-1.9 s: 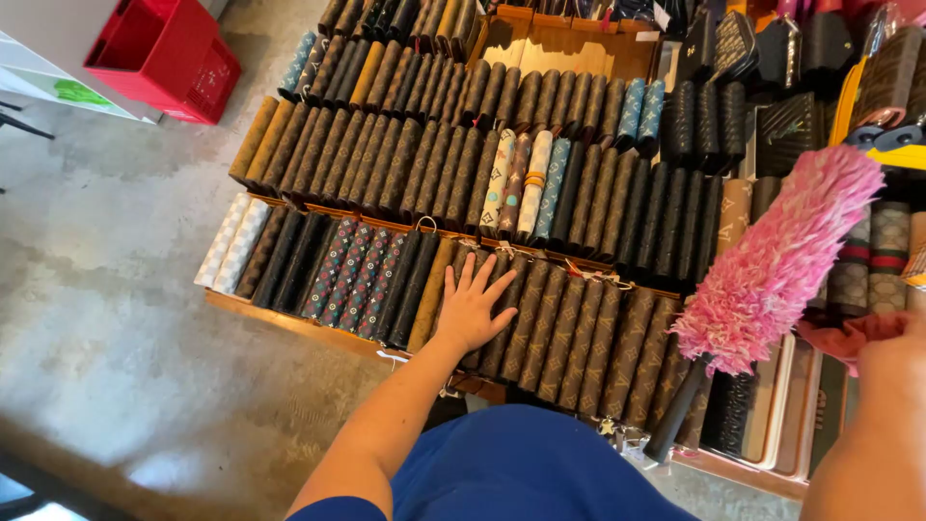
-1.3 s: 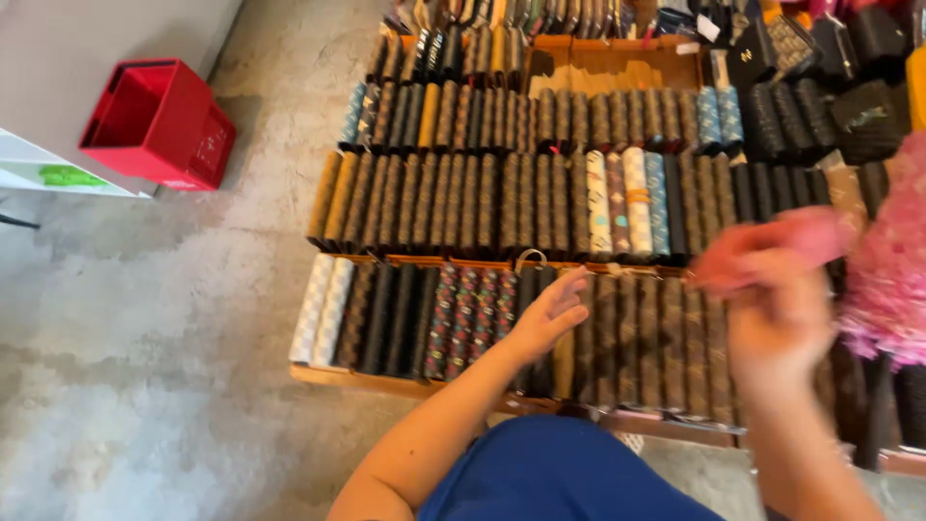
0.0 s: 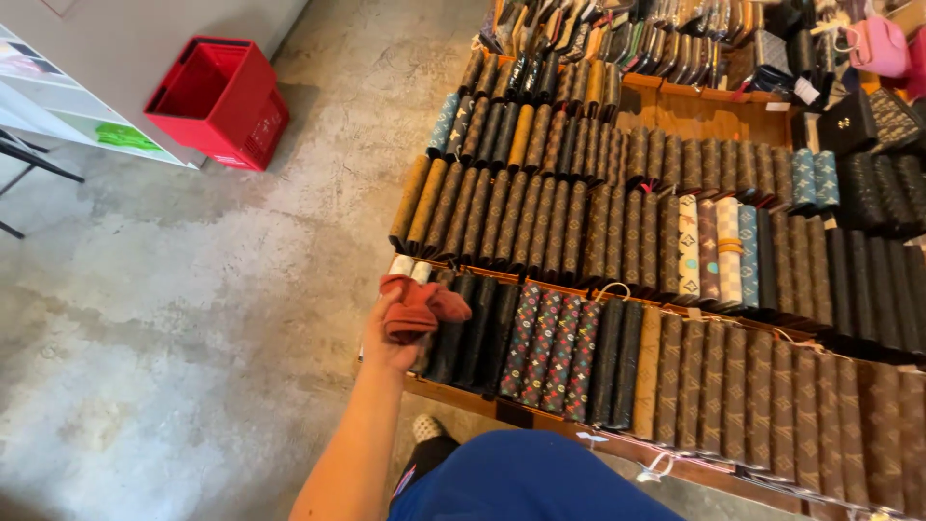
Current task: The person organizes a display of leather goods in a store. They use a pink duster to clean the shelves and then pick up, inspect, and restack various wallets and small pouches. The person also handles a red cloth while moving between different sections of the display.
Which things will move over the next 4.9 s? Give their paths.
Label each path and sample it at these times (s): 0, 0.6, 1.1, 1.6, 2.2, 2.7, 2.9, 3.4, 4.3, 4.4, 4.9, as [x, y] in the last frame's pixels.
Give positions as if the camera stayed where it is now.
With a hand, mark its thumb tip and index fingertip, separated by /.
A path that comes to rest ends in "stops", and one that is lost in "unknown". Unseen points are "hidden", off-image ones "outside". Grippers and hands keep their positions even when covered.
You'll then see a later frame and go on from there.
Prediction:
pink fluffy duster: hidden [465, 179] [323, 141] [329, 29] [345, 25] outside outside outside outside outside outside
red cloth: [420, 308] [228, 301] [224, 162] [229, 37] outside outside outside outside outside outside outside
left hand: [391, 278]/[404, 284] [203, 294]/[217, 280] [202, 164]/[232, 157] [213, 44]/[245, 50] outside outside outside outside outside outside outside

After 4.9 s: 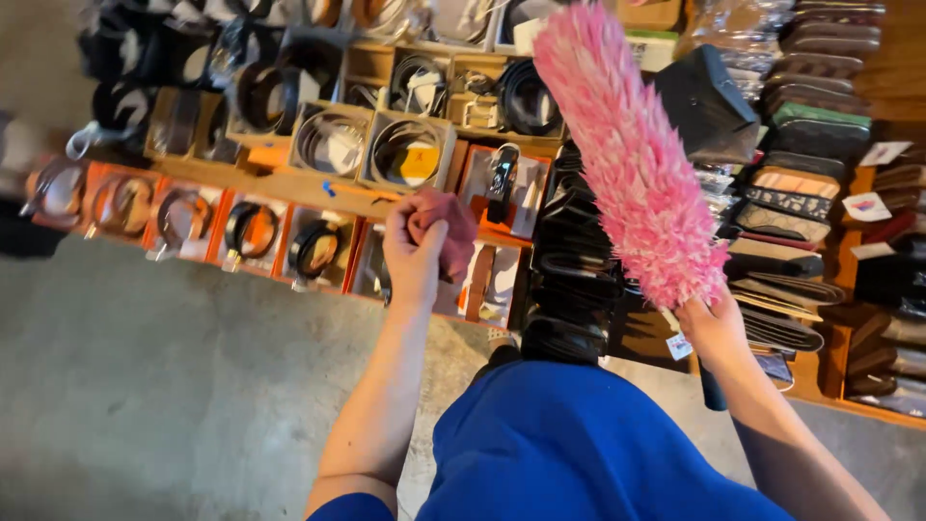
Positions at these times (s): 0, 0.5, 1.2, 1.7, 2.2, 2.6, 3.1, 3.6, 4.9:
pink fluffy duster: [637, 166] [704, 211] [906, 331] outside outside outside outside stops
red cloth: [440, 232] [509, 154] [498, 170] stops
black chevron flap wallet: [706, 104] [706, 104] [706, 104] [706, 104] [706, 104] [706, 104] [706, 104] [706, 104] [663, 95]
left hand: [444, 222]/[422, 199] [537, 218]/[535, 175] [741, 326]/[762, 287] [739, 333]/[791, 267] [787, 315]/[799, 273] [767, 333]/[776, 301] [708, 369]/[719, 342] [707, 345]/[696, 318] [595, 295]/[588, 254]
right hand: [688, 293]/[688, 289] [707, 359]/[719, 340] [875, 493]/[883, 478] outside outside outside outside [765, 360]/[765, 307] [707, 113]/[731, 56]

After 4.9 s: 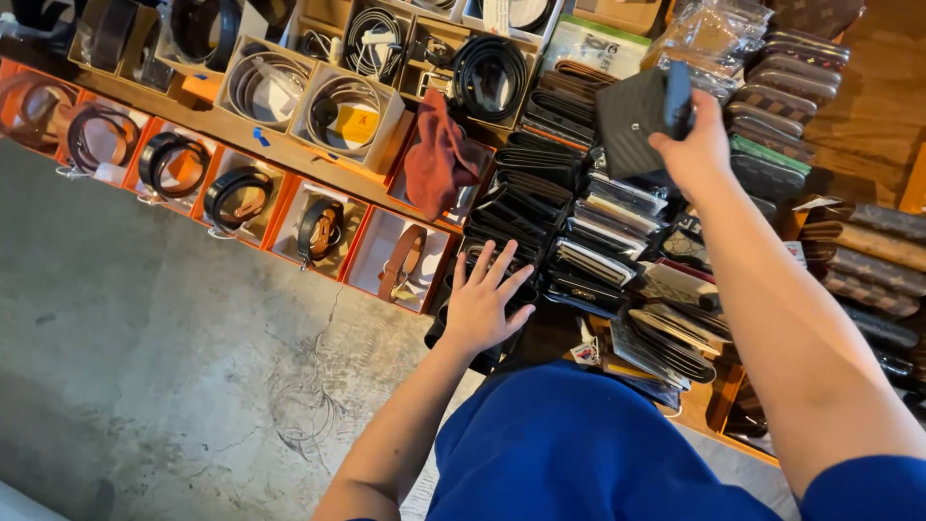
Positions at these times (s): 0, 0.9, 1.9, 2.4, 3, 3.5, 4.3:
black chevron flap wallet: [641, 122] [717, 317] outside [796, 358] [691, 282] [660, 220] [622, 178]
left hand: [530, 308]/[528, 267] [728, 273]/[687, 217] outside/[879, 334] [819, 360]/[771, 262] [713, 336]/[673, 230] [685, 241]/[612, 167] [601, 186]/[587, 138]
right hand: [661, 147]/[690, 95] [722, 325]/[735, 309] [921, 469]/outside [784, 396]/[777, 353] [656, 335]/[692, 254] [659, 257]/[677, 218] [661, 230]/[671, 177]

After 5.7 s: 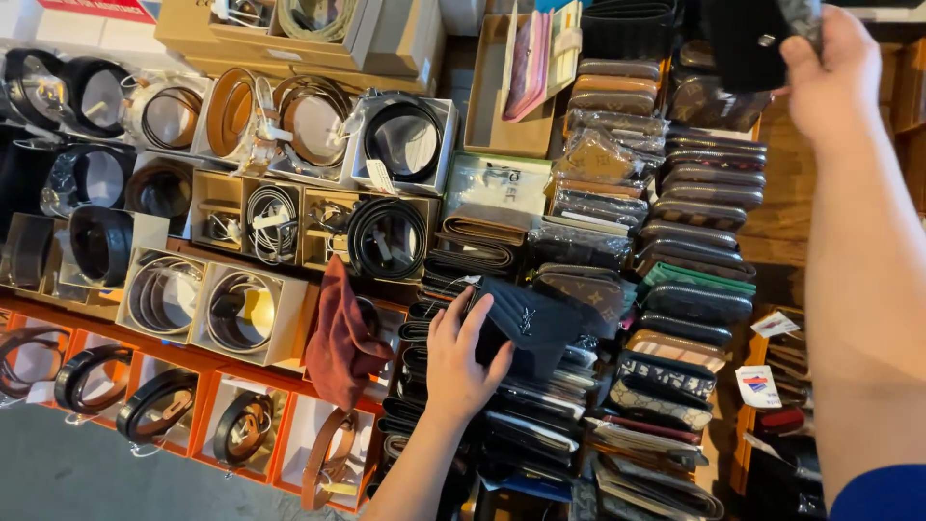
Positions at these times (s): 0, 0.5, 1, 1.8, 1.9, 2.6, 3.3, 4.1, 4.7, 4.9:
black chevron flap wallet: [524, 327] [525, 332] [506, 303] [470, 204] stops
small dark patterned wallet: [767, 36] [487, 194] [485, 207] [485, 207] [485, 207] hidden hidden hidden hidden hidden
left hand: [512, 345]/[485, 296] [515, 351]/[488, 301] [500, 351]/[477, 314] [525, 357]/[512, 304] [556, 467]/[553, 402] [511, 484]/[543, 435] outside/[475, 496] [427, 459]/[421, 415] [433, 468]/[437, 426] [433, 471]/[435, 428]
right hand: [794, 53]/[793, 18] [516, 216]/[507, 189] [525, 334]/[518, 294] outside/[591, 514] outside outside outside outside/[444, 456] [453, 520]/[464, 460] outside/[464, 464]

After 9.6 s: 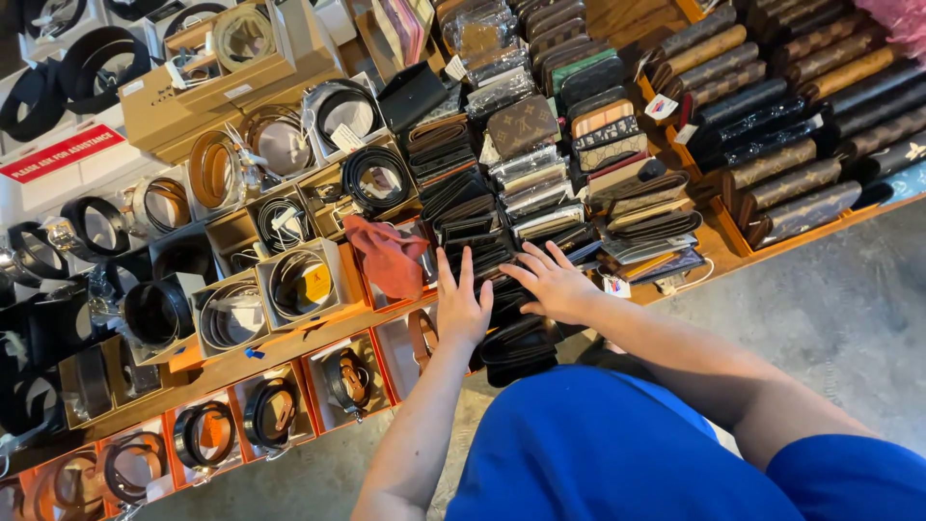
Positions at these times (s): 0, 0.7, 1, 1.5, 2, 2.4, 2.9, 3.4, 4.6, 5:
long black embossed wallet: [741, 101] [741, 101] [741, 101] [741, 101] [741, 101] [741, 101] [741, 101] [741, 101] [735, 99] [766, 59]
left hand: [488, 283]/[468, 248] [508, 286]/[491, 247] [628, 261]/[619, 220] [686, 258]/[673, 211] [711, 237]/[692, 193] [785, 259]/[763, 199] [761, 190]/[783, 146] [751, 135]/[774, 108] [706, 120]/[705, 100] [743, 62]/[739, 38]
right hand: [524, 313]/[505, 264] [679, 216]/[702, 162] [744, 212]/[763, 160] [732, 221]/[732, 170] [839, 168]/[830, 143] [790, 223]/[802, 171] [779, 227]/[782, 178] [774, 231]/[784, 168] [763, 127]/[764, 91] [790, 101]/[819, 54]

